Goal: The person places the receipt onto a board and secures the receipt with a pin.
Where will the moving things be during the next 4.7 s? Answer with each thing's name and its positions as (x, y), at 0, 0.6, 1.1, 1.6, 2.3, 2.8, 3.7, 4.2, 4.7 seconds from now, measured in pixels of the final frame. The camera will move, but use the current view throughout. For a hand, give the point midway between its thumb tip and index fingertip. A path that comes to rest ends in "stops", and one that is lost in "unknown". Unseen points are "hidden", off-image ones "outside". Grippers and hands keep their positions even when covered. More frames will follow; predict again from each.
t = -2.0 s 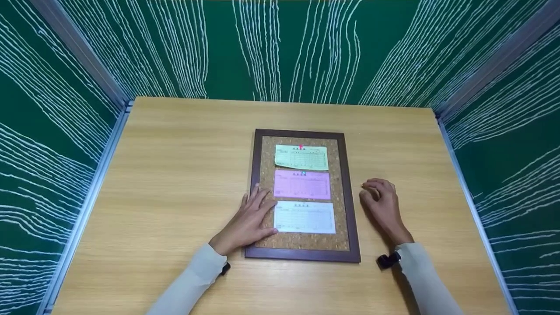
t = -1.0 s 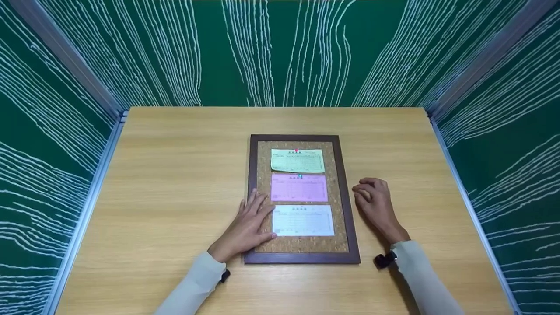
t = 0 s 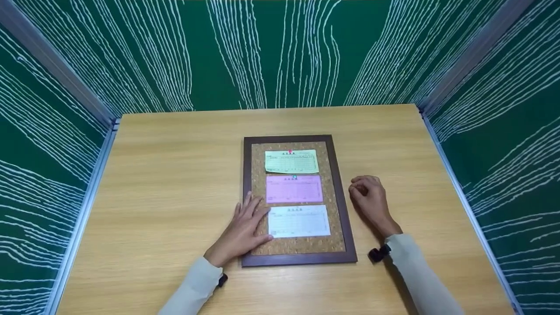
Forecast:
orange push pin: hidden hidden hidden (350, 184) (348, 184) (346, 186) (337, 192) (329, 194) (322, 196)
right hand: (362, 186) (362, 183) (362, 183) (359, 183) (359, 184) (357, 185) (347, 190) (340, 193) (333, 196)

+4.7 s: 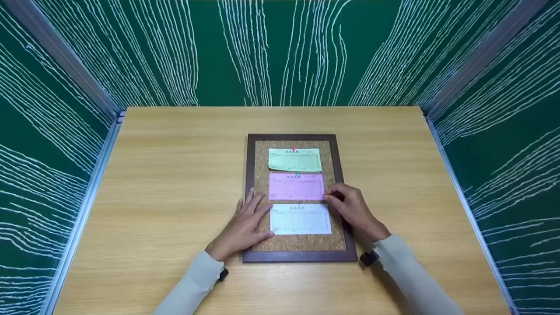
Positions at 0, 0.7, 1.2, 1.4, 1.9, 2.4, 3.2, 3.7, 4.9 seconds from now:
orange push pin: (325, 195) (317, 199) (310, 202) (309, 203) (305, 203) (301, 204) stops
right hand: (335, 195) (327, 198) (322, 202) (320, 203) (317, 205) (313, 206) stops

